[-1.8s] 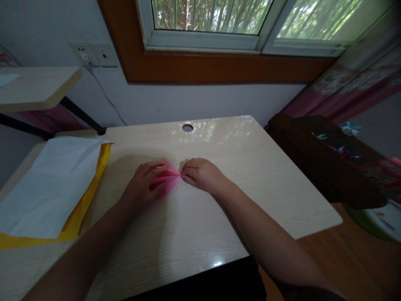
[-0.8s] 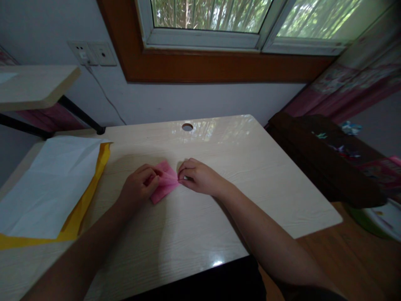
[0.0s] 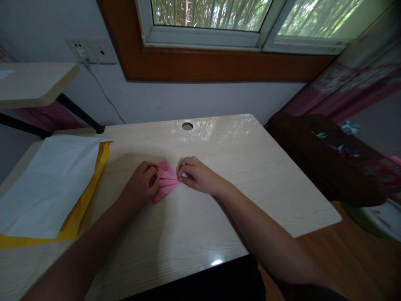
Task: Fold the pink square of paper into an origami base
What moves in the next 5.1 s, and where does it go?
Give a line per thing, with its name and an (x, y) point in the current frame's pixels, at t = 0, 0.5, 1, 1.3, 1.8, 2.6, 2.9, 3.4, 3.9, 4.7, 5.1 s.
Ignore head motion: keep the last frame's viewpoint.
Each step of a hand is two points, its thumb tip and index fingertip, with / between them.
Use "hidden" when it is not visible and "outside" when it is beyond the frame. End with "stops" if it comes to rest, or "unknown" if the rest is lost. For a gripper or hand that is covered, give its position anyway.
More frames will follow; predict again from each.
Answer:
pink origami paper: (165, 180) (164, 180) (162, 181) (164, 178) (163, 172) (165, 173) (165, 173) (168, 174) (168, 174) (168, 175) (166, 179)
left hand: (159, 177)/(158, 180) (159, 176)/(159, 179) (157, 181)/(165, 177) (154, 187)/(164, 181) (153, 178)/(161, 171) (156, 177)/(163, 167) (158, 177)/(163, 167) (164, 187)/(169, 184) (167, 190)/(169, 187) (167, 188)/(168, 174) (165, 184)/(165, 167)
right hand: (180, 179)/(178, 178) (175, 183)/(174, 178) (172, 184)/(168, 186) (174, 182)/(169, 182) (174, 181)/(171, 179) (175, 185)/(168, 187) (174, 188)/(170, 191) (173, 191)/(170, 192) (173, 191)/(171, 193) (174, 194)/(172, 194) (175, 196)/(174, 199)

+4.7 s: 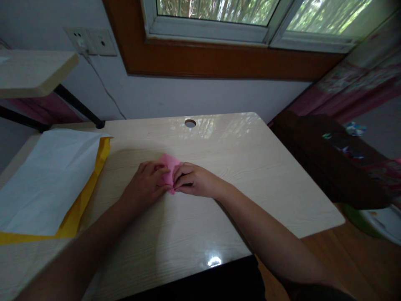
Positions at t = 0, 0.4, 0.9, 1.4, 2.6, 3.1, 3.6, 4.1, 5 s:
pink origami paper: (170, 172) (168, 177) (166, 182) (165, 182) stops
left hand: (169, 185)/(170, 172) (166, 182)/(166, 165) (162, 180)/(169, 169) (163, 178)/(169, 169) (158, 172)/(163, 165) (159, 171)/(160, 166) (160, 171)/(157, 174) stops
right hand: (177, 192)/(174, 192) (177, 194)/(176, 198) (175, 196)/(173, 199) (172, 199)/(172, 200) (170, 202)/(167, 190) (171, 202)/(165, 194) (172, 201)/(165, 193) (172, 201)/(165, 195) (171, 194)/(166, 193)

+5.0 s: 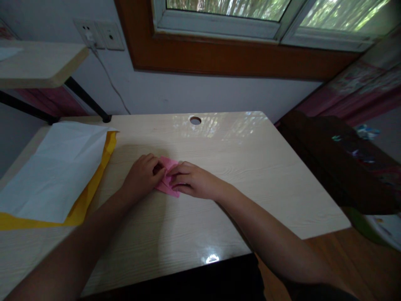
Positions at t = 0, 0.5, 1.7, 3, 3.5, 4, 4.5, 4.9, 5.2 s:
pink origami paper: (167, 177) (166, 177) (166, 176) (174, 164) stops
left hand: (165, 168)/(161, 171) (166, 169)/(161, 173) (162, 167)/(162, 167) (161, 171)/(167, 157) (162, 171)/(168, 158) (162, 168)/(166, 158) (165, 179)/(173, 175) (172, 190)/(181, 186) (171, 190)/(180, 186)
right hand: (174, 189)/(170, 189) (175, 193)/(171, 189) (176, 197)/(171, 190) (180, 184)/(175, 175) (180, 184)/(175, 174) (180, 182)/(174, 173) (181, 179)/(174, 173) stops

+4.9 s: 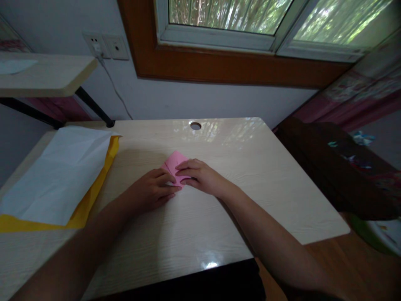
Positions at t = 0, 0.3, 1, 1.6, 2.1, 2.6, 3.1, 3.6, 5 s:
pink origami paper: (175, 169) (175, 168) (178, 167) (179, 168) (181, 170) (183, 172) stops
right hand: (183, 182)/(176, 178) (183, 183)/(176, 178) (186, 181)/(182, 178) (186, 181)/(183, 180) (187, 180)/(184, 180) (189, 182)/(190, 182) (188, 179)/(189, 181) (188, 179)/(188, 180) (189, 173)/(186, 164)

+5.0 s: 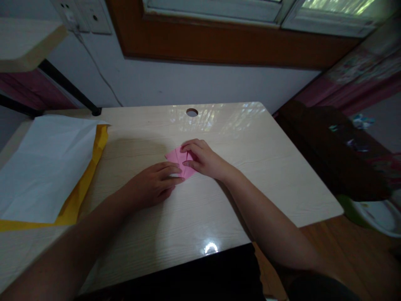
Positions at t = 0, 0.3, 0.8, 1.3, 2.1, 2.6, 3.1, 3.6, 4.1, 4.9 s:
pink origami paper: (181, 162) (181, 162) (181, 162) (181, 162) (182, 158) (179, 154) (180, 155) (178, 155) (177, 157) (179, 163)
left hand: (172, 186)/(186, 182) (173, 186)/(187, 179) (172, 187)/(187, 181) (168, 183)/(184, 179) (169, 182)/(185, 176) (169, 179)/(184, 172) (169, 180)/(183, 173) (169, 180)/(184, 173) (171, 182)/(186, 177) (176, 188)/(193, 184)

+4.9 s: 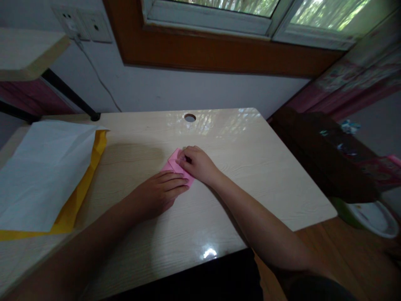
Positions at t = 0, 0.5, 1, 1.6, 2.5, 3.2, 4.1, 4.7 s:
left hand: (174, 193)/(191, 189) (175, 193)/(190, 186) (175, 193)/(191, 185) (173, 189)/(184, 179) (167, 174)/(170, 162) (176, 191)/(185, 180) (178, 197)/(189, 188) (178, 198)/(189, 190)

